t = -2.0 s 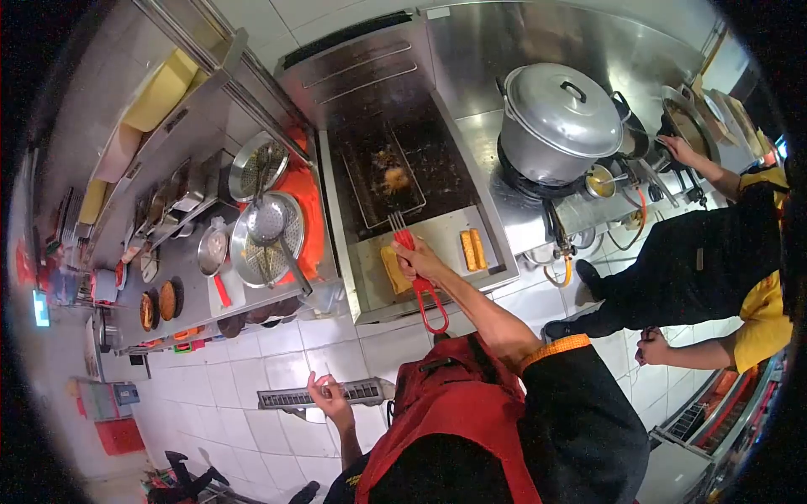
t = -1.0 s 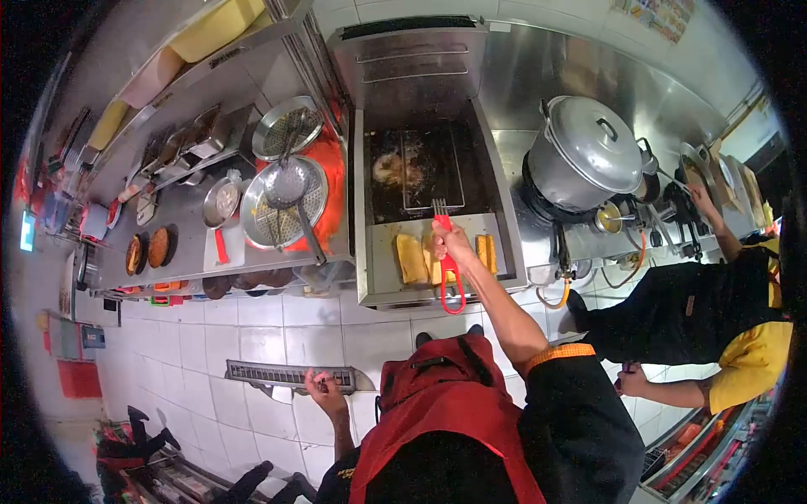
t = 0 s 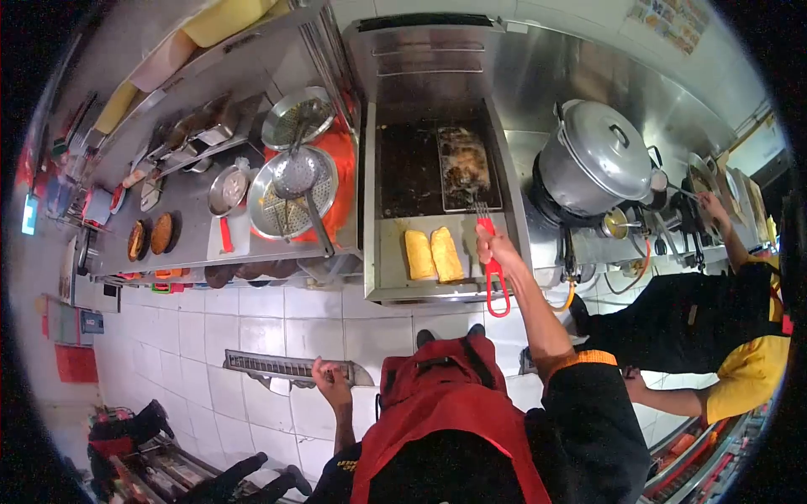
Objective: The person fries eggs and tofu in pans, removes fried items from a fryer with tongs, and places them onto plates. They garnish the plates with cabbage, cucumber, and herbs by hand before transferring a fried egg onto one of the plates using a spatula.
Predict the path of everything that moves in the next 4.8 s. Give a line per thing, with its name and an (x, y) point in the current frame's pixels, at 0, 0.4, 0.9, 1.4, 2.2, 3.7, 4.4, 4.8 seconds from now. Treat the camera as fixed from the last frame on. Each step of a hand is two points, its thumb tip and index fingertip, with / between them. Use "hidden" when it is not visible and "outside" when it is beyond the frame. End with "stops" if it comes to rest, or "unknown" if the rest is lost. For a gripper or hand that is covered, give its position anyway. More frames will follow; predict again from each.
left hand: (334, 361)/(320, 353) (340, 363)/(326, 357) (343, 366)/(331, 358) (342, 372)/(336, 366) (347, 382)/(339, 375) (393, 376)/(391, 373) (406, 393)/(400, 388) (401, 387)/(400, 383)
right hand: (478, 217)/(482, 226) (484, 216)/(485, 222) (482, 220)/(486, 228) (486, 228)/(480, 232) (483, 222)/(478, 227) (578, 355)/(587, 338) (579, 366)/(584, 352) (578, 365)/(580, 353)

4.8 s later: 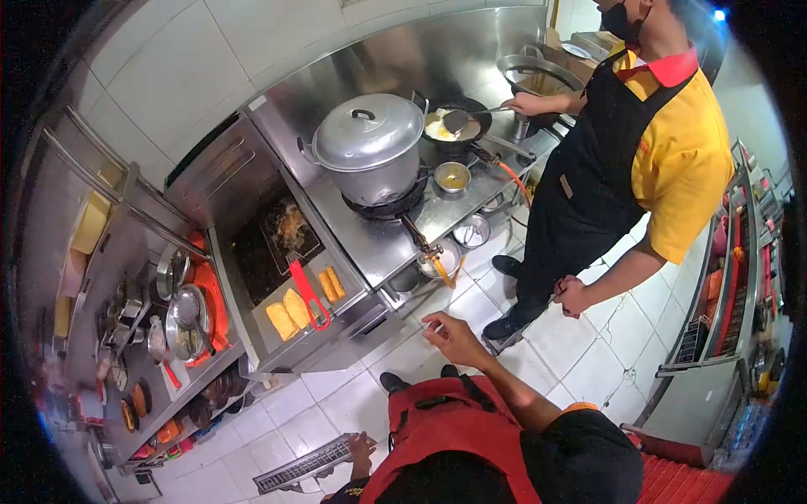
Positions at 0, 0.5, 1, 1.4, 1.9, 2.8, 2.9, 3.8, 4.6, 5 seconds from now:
clear plastic container: (255, 366) (255, 366) (255, 366) (255, 366) (255, 366) (255, 366) (255, 366) (255, 366) (250, 381) (283, 446)
left hand: (360, 430)/(361, 428) (368, 430)/(360, 428) (366, 424)/(364, 423) (383, 379)/(381, 378) (385, 382)/(382, 381) (394, 493)/(396, 491) (393, 488)/(396, 487) (317, 441)/(317, 441) (259, 400)/(262, 402) (295, 465)/(300, 468)
right hand: (426, 331)/(427, 318) (428, 331)/(427, 318) (431, 332)/(429, 320) (431, 334)/(431, 321) (452, 359)/(453, 347) (387, 440)/(385, 433) (377, 430)/(374, 423) (326, 402)/(323, 397) (419, 427)/(424, 427) (403, 420)/(412, 420)

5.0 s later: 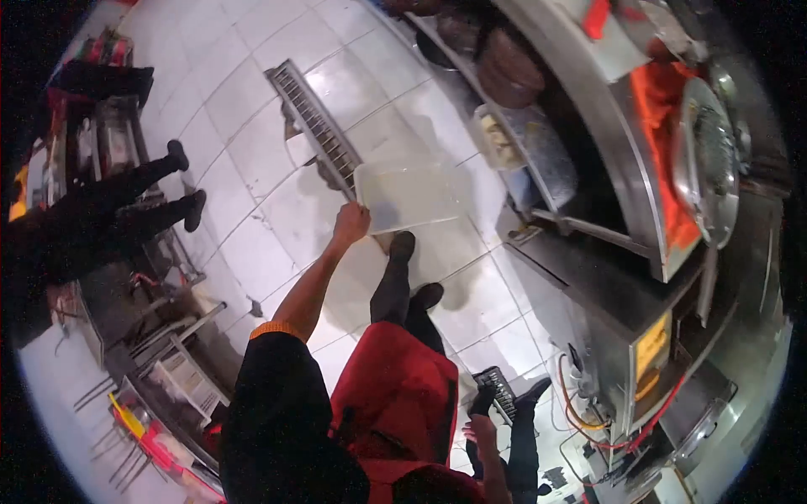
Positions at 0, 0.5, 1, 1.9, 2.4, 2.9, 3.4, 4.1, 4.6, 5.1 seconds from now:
wire fryer basket with red handle: (696, 336) (696, 336) (696, 336) (696, 336) (696, 336) (696, 336) (696, 336) (706, 343) (710, 346) (700, 335)
clear plastic container: (407, 195) (344, 215) (351, 204) (434, 196) (559, 177) stops
left hand: (367, 209)/(361, 214) (321, 224)/(318, 229) (337, 194)/(334, 194) (394, 208)/(391, 212) (544, 188)/(530, 204) (317, 284)/(312, 284) (299, 223)/(313, 234) (416, 268)/(408, 251) (417, 271)/(405, 255) (403, 272)/(390, 261)
right hand: (480, 417)/(474, 415) (454, 406)/(451, 410) (441, 414)/(437, 416) (408, 432)/(405, 431) (420, 437)/(416, 433) (444, 417)/(437, 414) (538, 408)/(566, 399) (688, 389)/(682, 391) (685, 397)/(679, 398) (685, 385)/(675, 386)

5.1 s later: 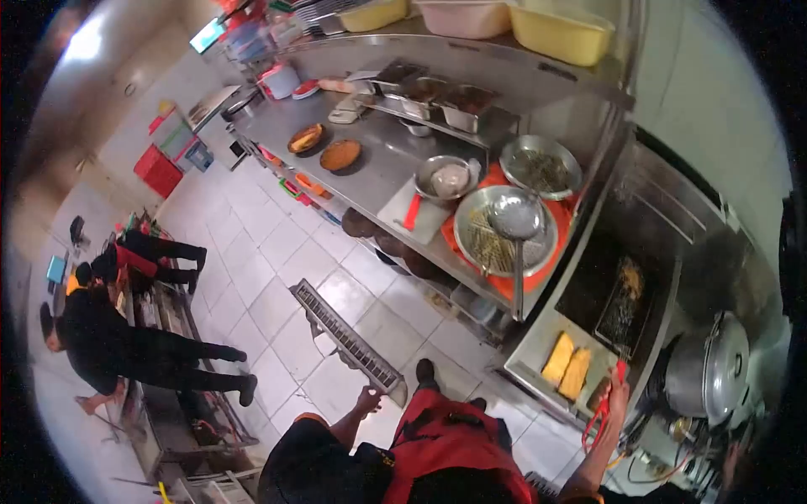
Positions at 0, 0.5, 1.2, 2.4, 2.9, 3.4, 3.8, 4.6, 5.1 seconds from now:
wire fryer basket with red handle: (623, 323) (623, 317) (610, 289) stops
cabbage leaf: hidden hidden hidden (333, 41) (325, 74) (324, 89) (328, 100) (332, 135) (335, 133)
left hand: (381, 387)/(376, 385) (373, 358)/(371, 355) (324, 304)/(322, 302) (315, 73)/(321, 71) (328, 79)/(334, 79) (333, 93)/(335, 93) (331, 108)/(335, 103) (327, 137)/(327, 133) (337, 139)/(338, 137)
right hand: (616, 365)/(609, 373) (606, 374)/(619, 372) (366, 58)/(370, 50) (349, 39)/(351, 35) (338, 74)/(339, 72) (334, 87)/(335, 84) (341, 99)/(343, 96) (344, 133)/(345, 129) (346, 131)/(346, 128)

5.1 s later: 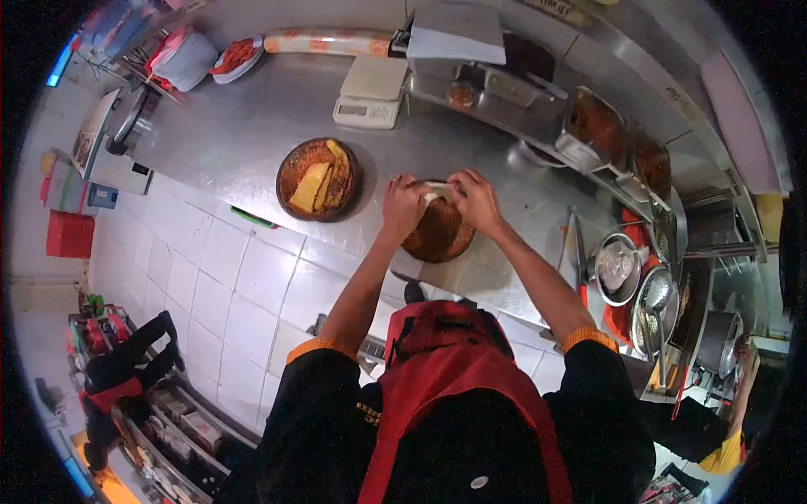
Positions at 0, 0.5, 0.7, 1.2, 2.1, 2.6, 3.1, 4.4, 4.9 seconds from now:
cucumber slices: hidden hidden hidden hidden hidden hidden (455, 124) (435, 207) (435, 207)
left hand: (422, 192)/(424, 187) (390, 202)/(389, 183) (331, 226)/(328, 212) (324, 229)/(321, 214) (355, 210)/(352, 191) (384, 187)/(384, 165) (443, 125)/(453, 119) (355, 223)/(352, 202) (341, 229)/(336, 209)

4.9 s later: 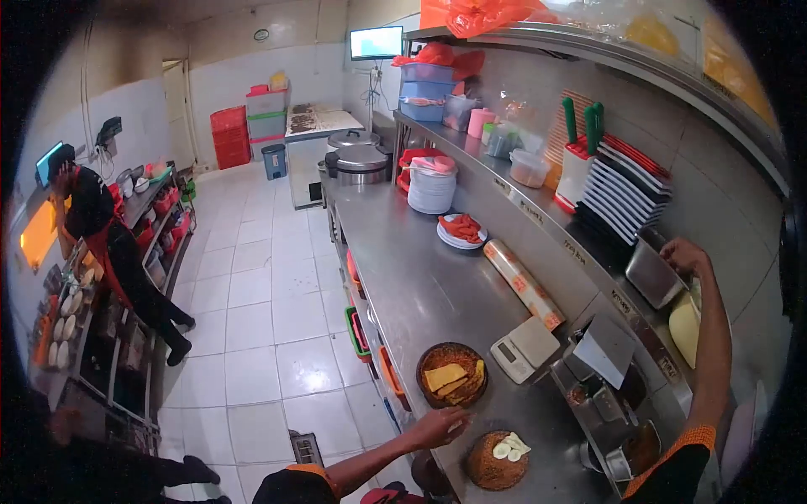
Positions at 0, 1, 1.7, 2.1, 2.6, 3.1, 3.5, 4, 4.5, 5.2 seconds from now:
green herb sprig: hidden (670, 251) (682, 246) (684, 236) (687, 248) (584, 389) (557, 435) (537, 436) (522, 443) (521, 442)
left hand: (464, 424)/(472, 411) (460, 433)/(470, 419) (457, 437)/(469, 424) (466, 441)/(475, 429) (496, 444)/(504, 437) (574, 393)/(574, 384) (558, 430)/(556, 427) (541, 432)/(540, 430) (522, 441)/(523, 439) (516, 437)/(520, 432)
right hand: (665, 259)/(660, 256) (672, 245)/(672, 242) (687, 227)/(688, 230) (697, 221)/(697, 220) (707, 246)/(705, 238) (599, 392)/(601, 385) (565, 443)/(567, 440) (556, 456)/(556, 453) (543, 472)/(544, 470) (538, 475)/(541, 473)

